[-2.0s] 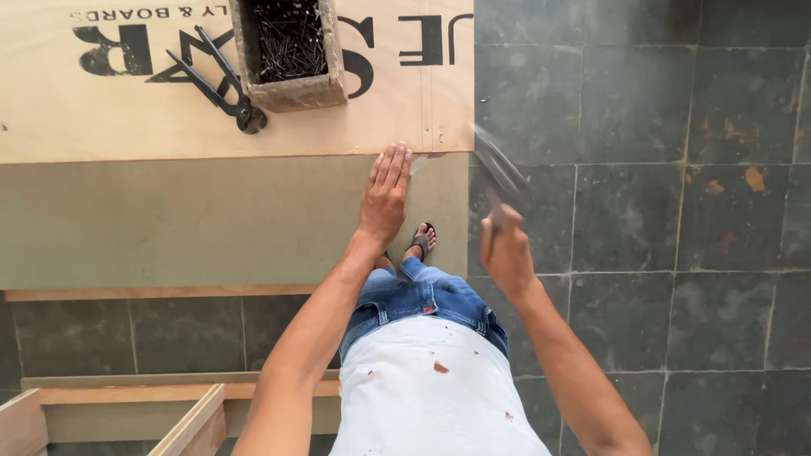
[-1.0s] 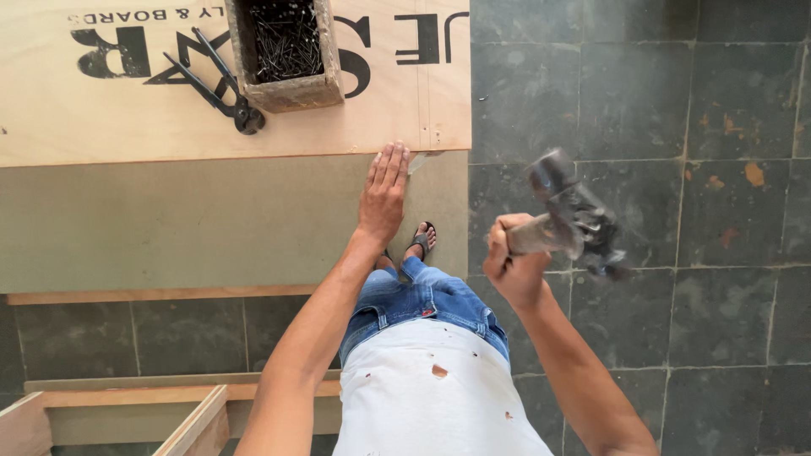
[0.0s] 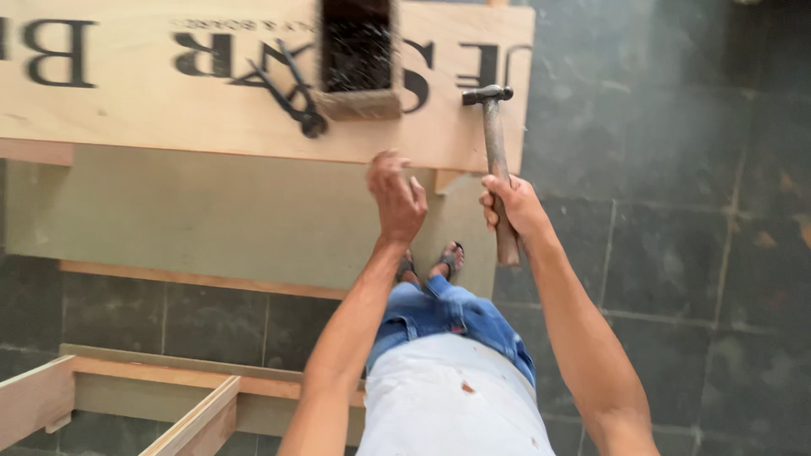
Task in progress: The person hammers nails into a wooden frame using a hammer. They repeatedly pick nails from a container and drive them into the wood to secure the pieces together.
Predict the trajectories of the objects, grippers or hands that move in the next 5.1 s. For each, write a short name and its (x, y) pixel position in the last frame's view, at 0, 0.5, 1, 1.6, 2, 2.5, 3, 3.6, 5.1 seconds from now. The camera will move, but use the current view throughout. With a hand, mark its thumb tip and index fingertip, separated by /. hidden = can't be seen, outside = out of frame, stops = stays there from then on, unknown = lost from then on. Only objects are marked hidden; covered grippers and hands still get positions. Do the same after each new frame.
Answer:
ball-peen hammer with wooden handle: (497, 165) (392, 107) stops
black metal pincers: (289, 96) (271, 98) (400, 193) (454, 118) (450, 107) (459, 104) (454, 114) (461, 106) (478, 82)
left hand: (412, 179)/(401, 154) (308, 129)/(267, 119) (408, 237)/(408, 200) (385, 155)/(399, 127) (415, 148)/(432, 119) (440, 146)/(453, 112) (445, 120)/(433, 79) (469, 57)/(444, 26) (457, 132)/(453, 98)
right hand: (488, 179)/(487, 187) (403, 171)/(410, 186) (458, 157)/(451, 128) (480, 151)/(509, 83) (476, 104)/(466, 96) (487, 135)/(493, 79) (475, 115)/(476, 111) (483, 92)/(479, 110) (507, 69)/(501, 98)

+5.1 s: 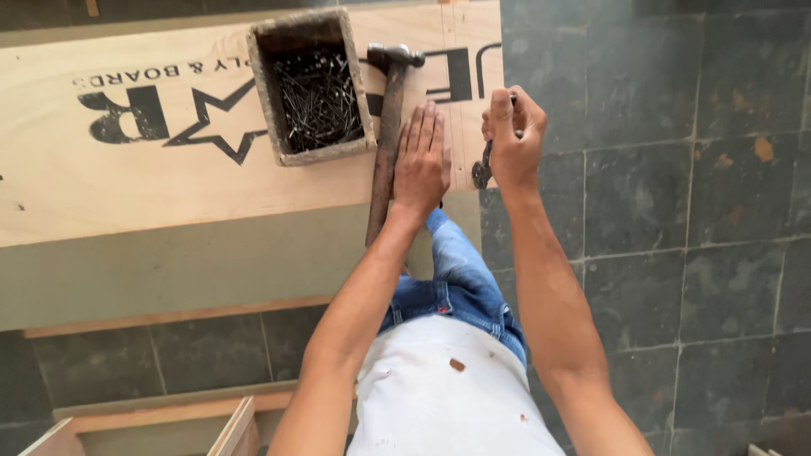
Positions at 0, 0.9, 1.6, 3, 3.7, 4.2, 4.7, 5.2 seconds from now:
ball-peen hammer with wooden handle: (387, 146) (387, 146) (387, 146) (375, 130) (413, 136) (429, 142) (438, 139) (408, 119)
black metal pincers: (492, 149) (497, 133) (612, 161) (55, 142) stops
thin steel nail: hidden hidden hidden hidden (244, 61) (356, 104) (350, 102) (347, 98)
left hand: (446, 149)/(438, 112) (455, 171)/(451, 159) (498, 242)/(485, 213) (278, 71)/(281, 58) (243, 71)/(236, 63) (347, 107)/(345, 102) stops
right hand: (507, 95)/(500, 125) (486, 31)/(488, 64) (614, 124)/(596, 72) (364, 144)/(366, 131) (402, 155)/(405, 146) (418, 160)/(419, 146) (422, 159)/(428, 139) (412, 174)/(422, 144)

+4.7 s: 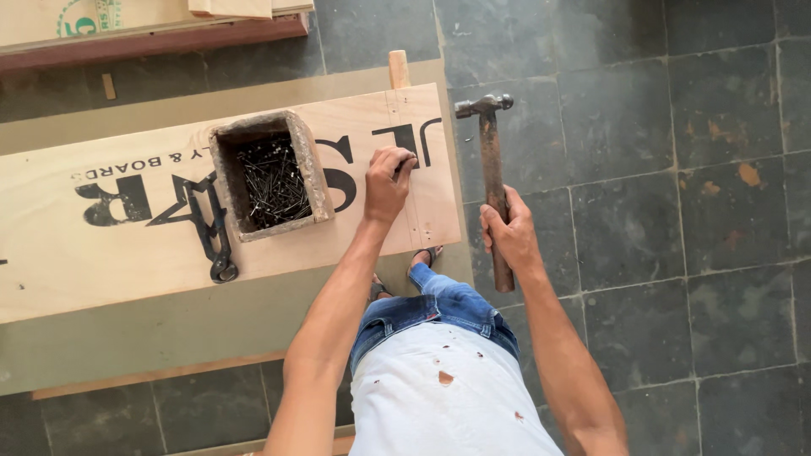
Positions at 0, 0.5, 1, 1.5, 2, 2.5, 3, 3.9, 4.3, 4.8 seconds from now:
ball-peen hammer with wooden handle: (494, 187) (469, 173) (458, 192) (462, 188) (461, 180) (492, 167) (527, 171) (545, 157) (490, 162) (519, 169)
left hand: (413, 158)/(410, 154) (412, 162)/(409, 156) (413, 164)/(410, 158) (413, 165)/(411, 160) (412, 167)/(410, 160) (408, 172)/(407, 161) (403, 197)/(399, 169) (413, 198)/(394, 156) stops
right hand: (483, 207)/(486, 188) (480, 223)/(487, 196) (480, 229)/(487, 216) (482, 229)/(490, 217) (487, 234)/(496, 218) (500, 229)/(513, 215) (515, 227)/(528, 215) (522, 223)/(537, 212) (502, 223)/(512, 207) (509, 222)/(523, 205)

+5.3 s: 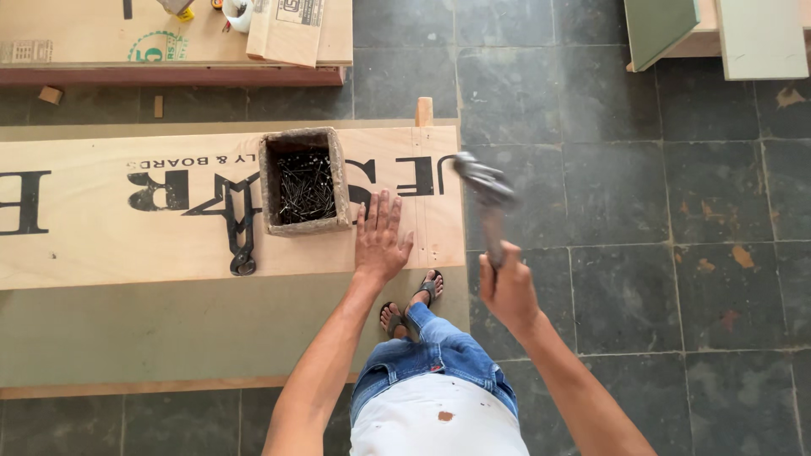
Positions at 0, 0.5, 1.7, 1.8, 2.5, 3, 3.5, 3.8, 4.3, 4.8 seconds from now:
ball-peen hammer with wooden handle: (492, 225) (473, 219) (570, 285) (486, 237) (538, 235) (606, 319) (524, 246) (481, 216) (467, 226) (454, 224)
left hand: (410, 234)/(395, 197) (409, 234)/(395, 196) (409, 236)/(395, 199) (409, 236)/(395, 200) (411, 236)/(397, 199) (414, 236)/(400, 198) (415, 232)/(401, 194) (416, 233)/(401, 193) (416, 232)/(402, 195) (311, 174)/(310, 170)
right hand: (482, 258)/(495, 251) (479, 252)/(492, 242) (504, 264)/(504, 266) (483, 260)/(488, 257) (498, 275)/(514, 262) (510, 283)/(513, 288) (494, 274)/(500, 273) (488, 271)/(502, 256) (477, 268)/(490, 261) (444, 253)/(448, 259)

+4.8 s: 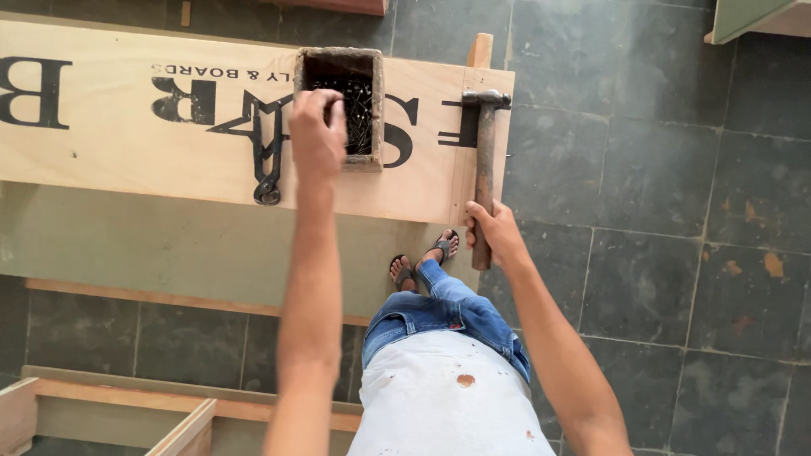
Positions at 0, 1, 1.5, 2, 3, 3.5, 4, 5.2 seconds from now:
ball-peen hammer with wooden handle: (484, 175) (479, 171) (478, 168) (476, 165) (483, 161) (484, 163) (485, 165) (515, 191)
thin steel nail: hidden (396, 113) (443, 133) (447, 138) (449, 142) (450, 142) (450, 142) (457, 150)
left hand: (340, 97)/(339, 92) (383, 93)/(387, 84) (443, 136)/(442, 121) (446, 142)/(445, 132) (447, 144)/(445, 136) (448, 145)/(446, 138) (448, 146)/(446, 139) (453, 153)/(453, 145)
right hand: (469, 204)/(471, 211) (464, 198)/(466, 205) (465, 197)/(468, 203) (465, 195)/(467, 202) (472, 191)/(473, 198) (472, 192)/(472, 199) (473, 191)/(473, 198) (519, 238)/(535, 228)

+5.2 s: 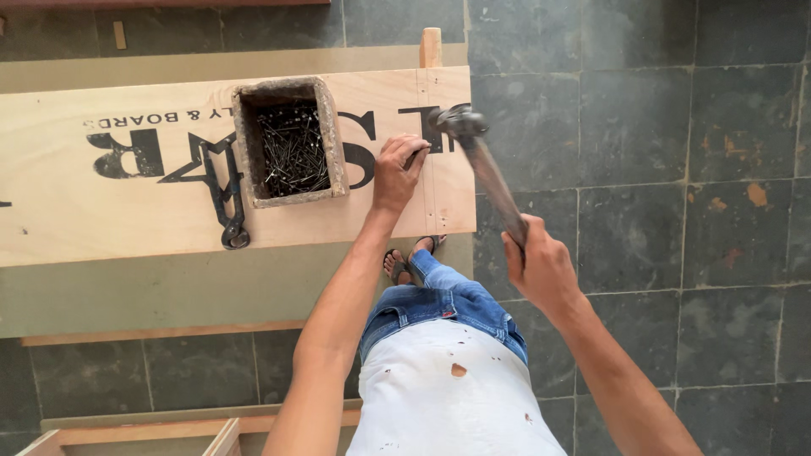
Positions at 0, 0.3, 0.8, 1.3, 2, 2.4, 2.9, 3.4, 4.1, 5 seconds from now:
ball-peen hammer with wooden handle: (495, 187) (500, 181) (510, 193) (557, 196) (474, 197) (476, 193) (484, 189) (488, 193) (627, 236) (488, 178)
left hand: (425, 150)/(424, 142) (425, 151)/(424, 143) (424, 151)/(423, 145) (411, 172)/(411, 156) (404, 203)/(406, 177) stops
right hand: (506, 237)/(520, 224) (514, 238)/(528, 224) (512, 245)/(529, 231) (529, 239)/(548, 228) (492, 234)/(509, 227) (494, 235)/(508, 224) (496, 231)/(511, 222) (499, 239)/(512, 223) (530, 257)/(547, 245) (498, 247)/(513, 228)

